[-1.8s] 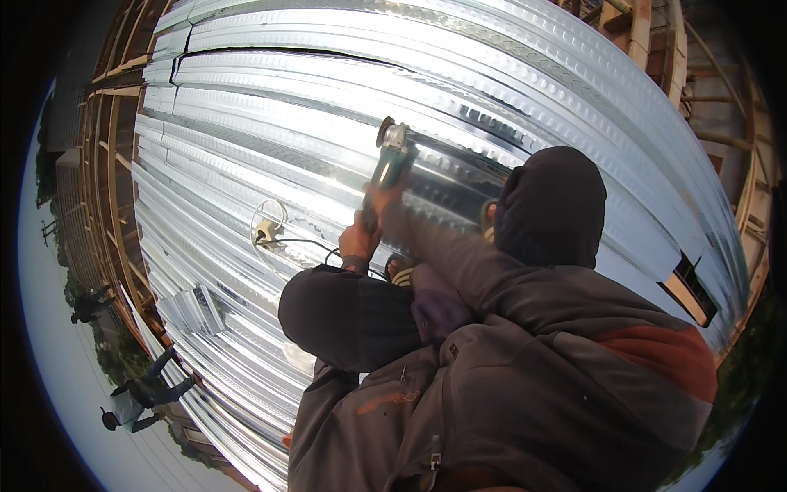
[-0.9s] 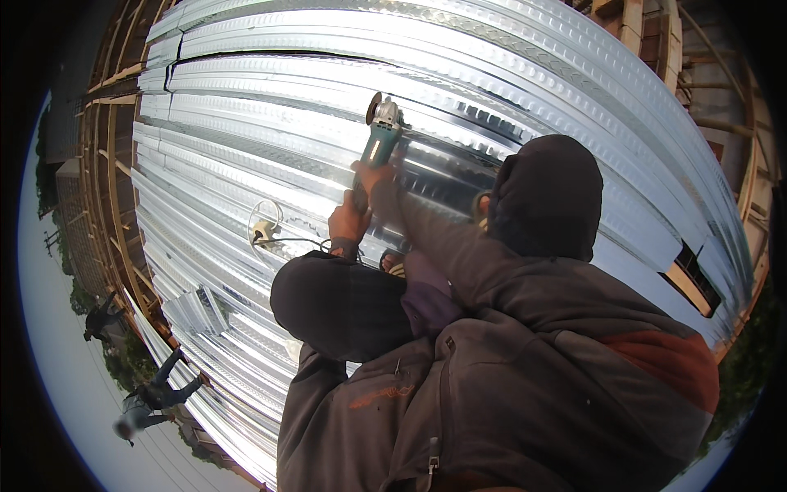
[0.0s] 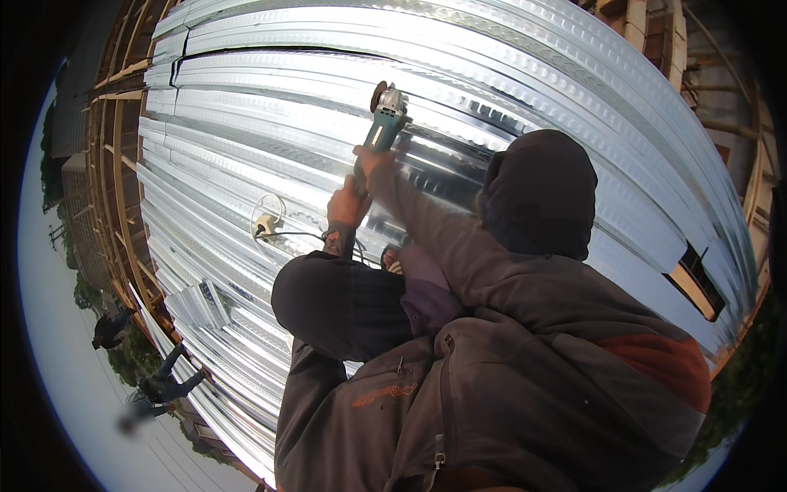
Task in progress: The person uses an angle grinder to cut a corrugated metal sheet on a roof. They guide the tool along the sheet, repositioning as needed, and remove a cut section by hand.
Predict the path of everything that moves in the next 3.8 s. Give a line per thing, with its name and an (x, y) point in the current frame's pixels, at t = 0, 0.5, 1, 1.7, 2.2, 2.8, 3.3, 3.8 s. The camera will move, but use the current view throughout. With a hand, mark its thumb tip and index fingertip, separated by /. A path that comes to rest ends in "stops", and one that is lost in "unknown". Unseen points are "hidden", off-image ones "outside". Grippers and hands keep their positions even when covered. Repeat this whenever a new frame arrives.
green angle grinder: (381, 134) (384, 126) (384, 125) (384, 112) (380, 107) (377, 95) (382, 86) (378, 79)
left hand: (371, 197)/(352, 183) (372, 192)/(355, 175) (371, 189)/(355, 174) (370, 174)/(353, 161) (367, 161)/(347, 154) (367, 137)/(351, 136) (367, 130)/(353, 135) (353, 126)/(342, 128)
right hand: (358, 151)/(375, 156) (357, 140)/(378, 149) (356, 141)/(379, 149) (357, 126)/(378, 134) (345, 120)/(378, 130) (335, 112)/(347, 127) (335, 97)/(352, 115) (333, 89)/(347, 105)

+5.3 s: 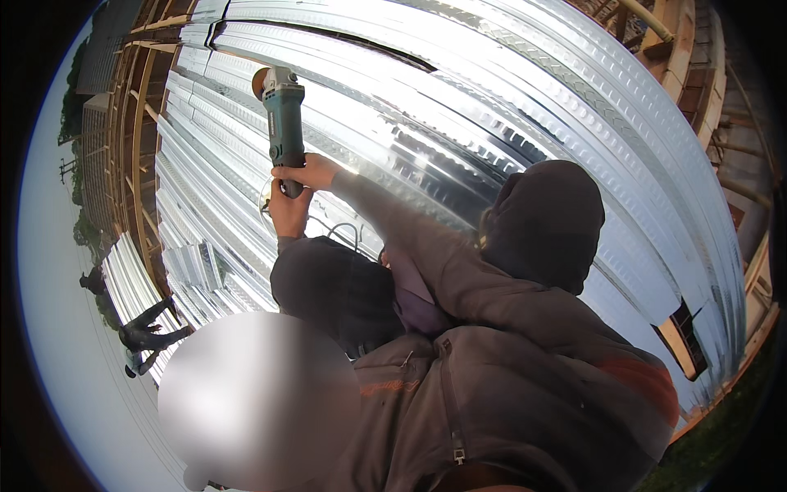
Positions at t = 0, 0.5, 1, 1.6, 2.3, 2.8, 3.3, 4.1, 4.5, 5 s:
green angle grinder: (285, 129) (307, 228) (324, 237) (387, 173) (397, 168) (400, 164) (403, 161) (398, 156) (390, 149) (365, 167)
left hand: (313, 185)/(296, 179) (347, 261)/(338, 261) (357, 269)/(349, 269) (386, 233)/(369, 214) (377, 227)/(366, 212) (376, 219)/(367, 203) (381, 214)/(371, 196) (368, 201)/(366, 185) (352, 190)/(351, 177) (373, 213)/(374, 218)
right hand: (280, 175)/(299, 168) (380, 86)/(404, 47) (362, 97)/(375, 64) (374, 185)/(378, 192) (373, 182)/(379, 184) (377, 175)/(383, 176) (382, 170)/(387, 171) (383, 155)/(381, 161) (378, 131)/(372, 145) (351, 187)/(360, 189)

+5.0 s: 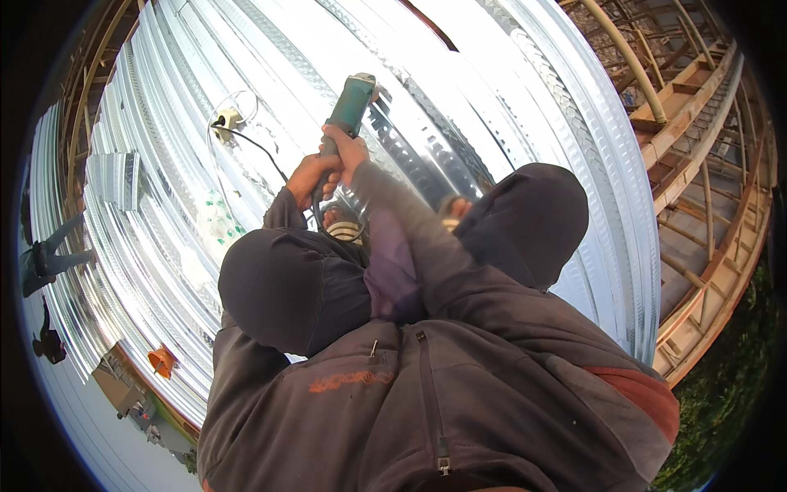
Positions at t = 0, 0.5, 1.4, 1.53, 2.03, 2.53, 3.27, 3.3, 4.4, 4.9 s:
green angle grinder: (349, 111) (368, 107) (367, 106) (369, 105) (369, 103) (370, 103) (374, 111) (373, 111) (359, 104) (365, 104)
left hand: (342, 161)/(338, 166) (353, 159)/(349, 166) (354, 157)/(349, 163) (355, 156)/(351, 163) (354, 155)/(350, 162) (360, 156)/(358, 163) (361, 165)/(360, 172) (361, 165)/(360, 172) (350, 154)/(348, 162) (352, 158)/(349, 165)
right hand: (325, 126)/(329, 134) (343, 124)/(345, 135) (344, 124)/(343, 135) (344, 123)/(343, 135) (344, 123)/(344, 132) (347, 124)/(348, 134) (350, 131)/(351, 141) (350, 131)/(351, 142) (337, 124)/(345, 135) (341, 126)/(344, 134)

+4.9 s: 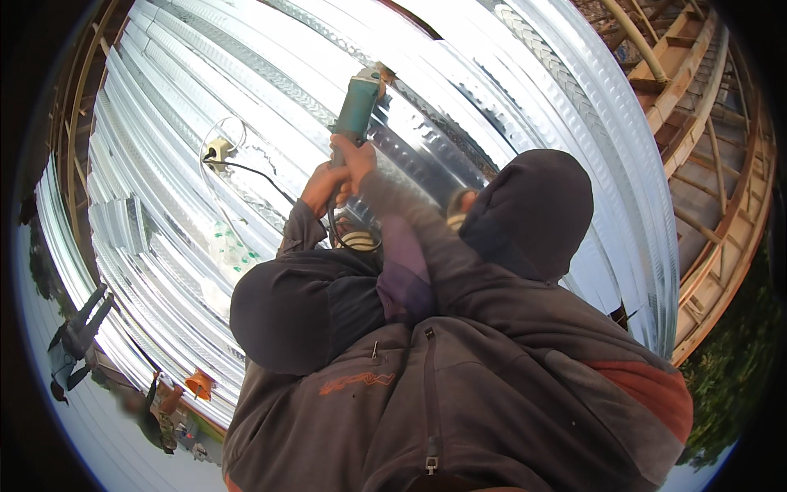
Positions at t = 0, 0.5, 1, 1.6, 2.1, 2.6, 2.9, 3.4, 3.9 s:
green angle grinder: (355, 112) (358, 111) (348, 104) (295, 104) (254, 202) (259, 219) (262, 216) stops
corrugated metal strip: (381, 26) (381, 26) (381, 26) (381, 26) (362, 15) (362, 18) (366, 2) (331, 5) outside
left hand: (352, 172)/(350, 178) (355, 172)/(353, 178) (347, 165)/(346, 171) (310, 157)/(309, 159) (296, 238)/(292, 236) (297, 258)/(292, 256) (299, 255)/(294, 252) stops
right hand: (334, 138)/(339, 145) (338, 139)/(342, 145) (330, 132)/(334, 138) (293, 125)/(303, 131) (358, 27)/(393, 8) (358, 16)/(390, 2) (387, 14)/(401, 4) (360, 8)/(379, 6) outside

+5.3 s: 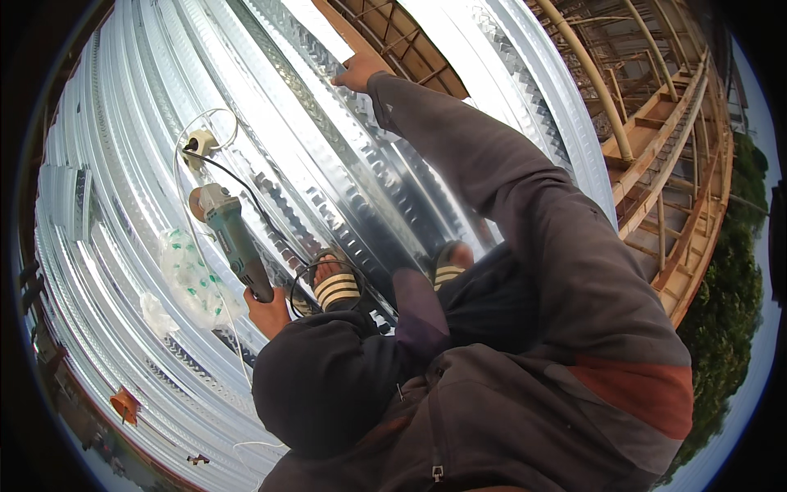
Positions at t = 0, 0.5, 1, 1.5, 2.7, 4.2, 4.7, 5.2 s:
green angle grinder: (234, 240) (246, 242) (257, 241) (274, 229) (256, 196) (325, 96) (330, 96) (338, 96)
corrugated metal strip: (317, 43) (364, 40) (382, 29) outside (567, 31) (498, 140) (496, 117) (497, 102)
left hand: (274, 288)/(252, 287) (285, 298)/(265, 293) (287, 294)/(266, 289) (295, 289)/(277, 284) (289, 251)/(266, 244) (287, 160)/(277, 151) (501, 58)/(487, 34) (488, 227)/(484, 214)
right hand: (328, 83)/(349, 67) (379, 47)/(388, 48) (428, 45)/(431, 56) outside/(410, 2) outside (532, 241)/(542, 251) (576, 214)/(579, 209) (349, 205)/(363, 176)

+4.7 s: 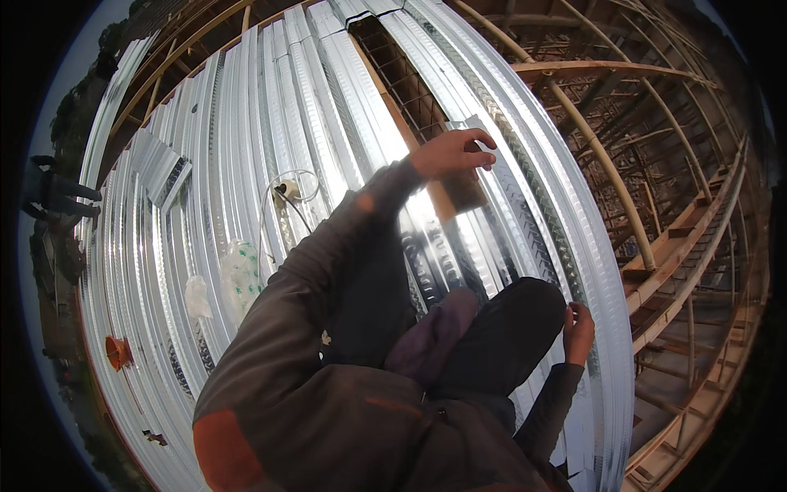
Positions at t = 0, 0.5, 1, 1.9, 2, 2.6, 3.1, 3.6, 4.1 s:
corrugated metal strip: (519, 228) (509, 209) stops
left hand: (487, 168)/(485, 151) (485, 309)/(486, 300) (467, 309)/(464, 301) (450, 319)/(450, 310) (448, 315)/(447, 304) (439, 324)/(437, 318) (433, 325)/(434, 321) (440, 299)/(439, 294) (440, 287)/(436, 285)
right hand: (569, 308)/(574, 305) (372, 247)/(387, 233) (348, 264)/(365, 245) (556, 199)/(573, 192) (558, 200)/(573, 193) (563, 199)/(571, 192) (553, 214)/(576, 186) (555, 198)/(574, 190) (566, 195)/(575, 198)

